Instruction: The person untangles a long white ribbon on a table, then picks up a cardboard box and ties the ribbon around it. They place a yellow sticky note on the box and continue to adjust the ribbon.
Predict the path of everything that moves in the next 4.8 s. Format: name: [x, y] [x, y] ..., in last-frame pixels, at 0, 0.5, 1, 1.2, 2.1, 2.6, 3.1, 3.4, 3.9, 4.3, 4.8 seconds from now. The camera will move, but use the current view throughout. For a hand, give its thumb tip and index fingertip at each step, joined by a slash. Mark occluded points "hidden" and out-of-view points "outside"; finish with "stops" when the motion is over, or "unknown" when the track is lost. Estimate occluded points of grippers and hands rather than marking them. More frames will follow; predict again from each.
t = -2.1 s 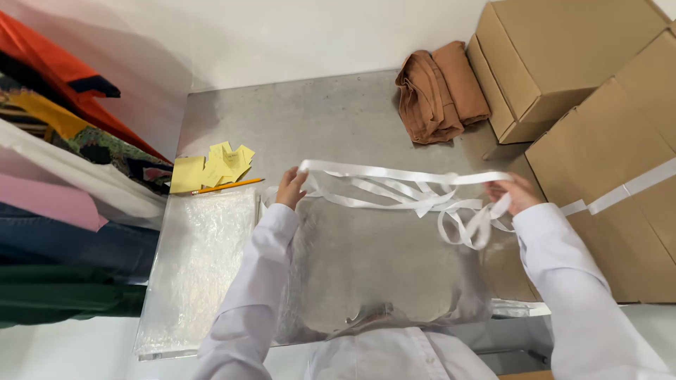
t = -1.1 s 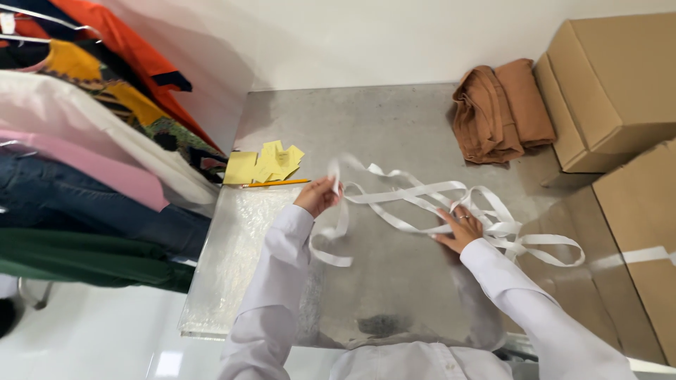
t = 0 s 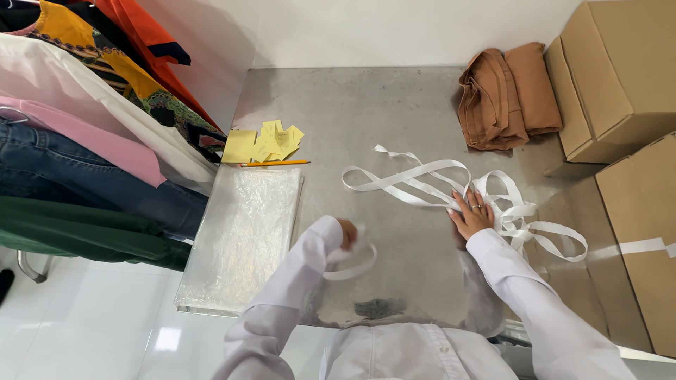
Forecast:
long white ribbon: [475, 198] [456, 208] [459, 203] [470, 187] [473, 182] [443, 172] [423, 167] [423, 166] [441, 164] stops
left hand: [349, 250]/[354, 242] [388, 214]/[387, 188] [400, 178]/[399, 174] [376, 123]/[372, 123] [461, 195]/[470, 182] [358, 117]/[347, 116] [378, 147]/[372, 150] [423, 184]/[402, 155] [403, 182]/[400, 167] [358, 137]/[359, 134] [381, 125]/[385, 136]
right hand: [449, 210]/[452, 191] [443, 222]/[435, 205] [507, 190]/[506, 173] [601, 169]/[613, 150] [572, 188]/[580, 152] [533, 200]/[541, 181] [439, 218]/[445, 202] [451, 179]/[455, 176] [544, 145]/[545, 142] [586, 150]/[593, 149] [582, 152]/[570, 156]

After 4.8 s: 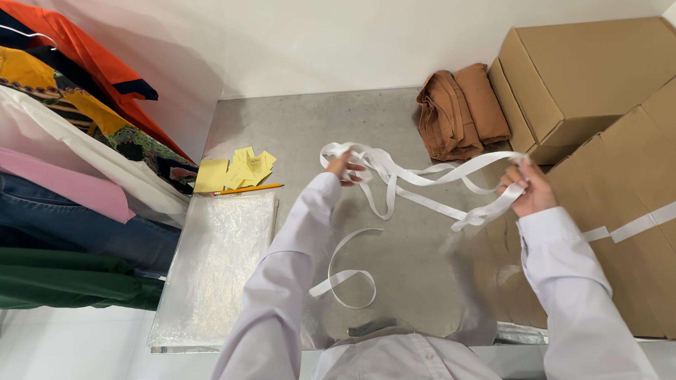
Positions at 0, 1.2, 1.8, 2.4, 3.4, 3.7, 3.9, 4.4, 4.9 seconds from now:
medium white ribbon: hidden [294, 129] [291, 167] [292, 195] [317, 218] stops
long white ribbon: [412, 179] [386, 172] [386, 173] [387, 171] [375, 183] [373, 183] [372, 181] [377, 179] [373, 174]
left hand: [350, 147]/[355, 157] [304, 119]/[292, 108] [266, 123]/[272, 131] [290, 164]/[293, 169] [314, 240]/[307, 231] [316, 240]/[310, 232] [317, 239]/[312, 231] [318, 234]/[312, 227] [316, 240]/[312, 233]
right hand: [523, 159]/[514, 163] [447, 203]/[449, 192] [415, 209]/[422, 198] [423, 205]/[430, 204] [420, 184]/[402, 168] [394, 158]/[380, 149] [398, 146]/[391, 136] [420, 222]/[410, 195] [417, 165]/[417, 161]

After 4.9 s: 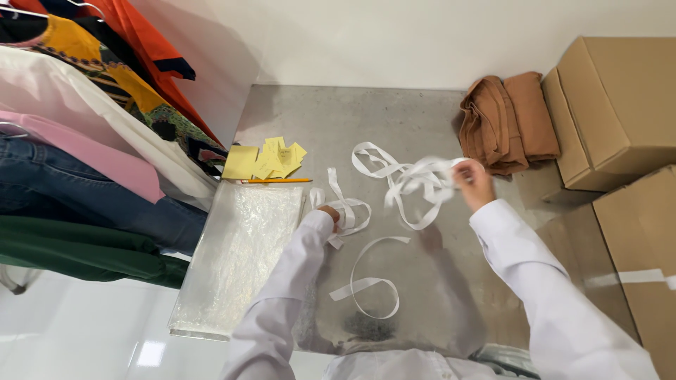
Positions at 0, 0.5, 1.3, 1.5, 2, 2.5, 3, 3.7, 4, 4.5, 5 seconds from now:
short white ribbon: [365, 282] [365, 282] [365, 282] [365, 282] [365, 282] [365, 282] [365, 282] [365, 282] [365, 282] [369, 268] [355, 165]
medium white ribbon: [342, 209] [341, 209] [349, 214] [350, 214] [341, 203] [277, 198] [299, 207] [297, 198] [306, 198] [307, 199] [294, 200]
long white ribbon: [412, 179] [409, 181] [415, 183] [421, 185] [426, 187] [358, 135] [329, 99] [299, 91] stops
left hand: [338, 234]/[334, 226] [339, 232]/[335, 223] [345, 236]/[341, 231] [346, 233]/[342, 228] [335, 196]/[330, 196] [249, 175]/[250, 177] [283, 201]/[278, 205] [278, 186]/[274, 189] [289, 188]/[285, 194] [291, 197]/[287, 201] [274, 186]/[272, 189]
right hand: [454, 173]/[454, 169] [429, 216]/[437, 182] [414, 197]/[422, 187] [418, 198]/[426, 193] [427, 157]/[429, 155] [372, 101]/[369, 105] [341, 75]/[339, 82] [372, 175]/[375, 173] [381, 280]/[382, 238] [387, 280]/[389, 276] [369, 166]/[377, 162]

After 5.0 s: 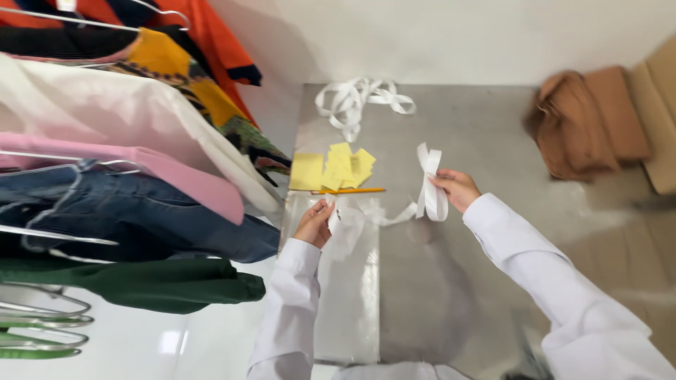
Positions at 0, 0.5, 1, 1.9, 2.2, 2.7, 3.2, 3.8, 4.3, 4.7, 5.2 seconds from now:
short white ribbon: [429, 185] [395, 168] [417, 212] [636, 196] [650, 208] [616, 214] [608, 229] [549, 229] [573, 201] outside outside
medium white ribbon: [354, 216] [351, 215] [397, 228] [492, 195] [482, 205] [456, 230] [432, 246] [417, 247] [436, 221] [454, 244] [463, 262]
left hand: [333, 202]/[330, 205] [346, 207]/[345, 204] [402, 214]/[403, 208] [332, 163]/[333, 180] [305, 188]/[297, 188] [292, 181]/[296, 177] [282, 195]/[283, 191] [300, 201]/[296, 198] [288, 204]/[285, 201] [257, 186]/[253, 183] [273, 170]/[277, 169]
right hand: [429, 177]/[433, 172] [395, 163]/[396, 157] [411, 212]/[406, 199] [612, 190]/[619, 194] [622, 206]/[633, 203] [603, 210]/[606, 194] [597, 227]/[599, 220] [548, 225]/[541, 221] [568, 194]/[570, 192] outside outside

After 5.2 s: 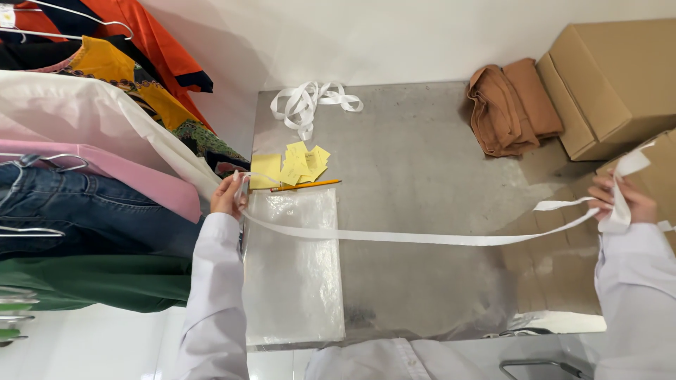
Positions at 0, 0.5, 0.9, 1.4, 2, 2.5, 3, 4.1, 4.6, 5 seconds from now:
short white ribbon: [625, 185] [484, 162] [442, 168] [433, 182] [450, 175] [425, 177] [465, 162] [461, 186] [418, 227] [398, 264]
medium white ribbon: [423, 239] [406, 238] [398, 237] [394, 233] [386, 214] [367, 184] [386, 186] [402, 213] [382, 226] [416, 238]
left hand: [237, 173]/[243, 173] [379, 182]/[384, 179] [387, 193]/[393, 181] [388, 193]/[394, 186] [382, 174]/[386, 168] [344, 157]/[346, 151] [327, 170]/[326, 161] [346, 188]/[345, 187] [361, 209]/[361, 209] [390, 241]/[390, 238]
right hand: [616, 179]/[613, 172] [478, 170]/[467, 161] [436, 171]/[428, 170] [426, 176]/[418, 174] [444, 166]/[441, 163] [414, 171]/[412, 174] [453, 156]/[446, 148] [458, 194]/[458, 186] [424, 225]/[418, 221] [395, 286]/[391, 277]

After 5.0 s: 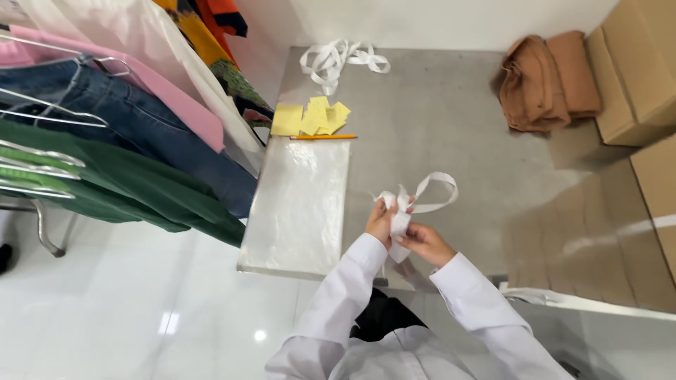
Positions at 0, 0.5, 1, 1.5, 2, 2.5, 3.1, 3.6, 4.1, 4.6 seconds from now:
short white ribbon: [400, 220] [467, 182] [518, 159] [499, 163] [464, 197] [470, 157] [453, 168] [426, 186] [455, 181] [498, 263]
medium white ribbon: [423, 198] [439, 213] [477, 192] [459, 182] [483, 198] [476, 195] [443, 197] [442, 208] [451, 210] [474, 284]
left hand: [397, 200]/[397, 198] [461, 204]/[454, 197] [457, 191]/[456, 192] [420, 161]/[423, 169] [468, 165]/[462, 168] [458, 162]/[459, 164] [445, 171]/[436, 166] [424, 194]/[419, 190] [378, 186]/[384, 191] [417, 213]/[424, 220]
right hand: [394, 240]/[391, 232] [459, 191]/[455, 183] [517, 168]/[513, 156] [508, 169]/[498, 163] [476, 197]/[463, 198] [471, 162]/[466, 158] [446, 169]/[436, 168] [424, 193]/[418, 189] [450, 189]/[446, 185] [493, 266]/[488, 262]

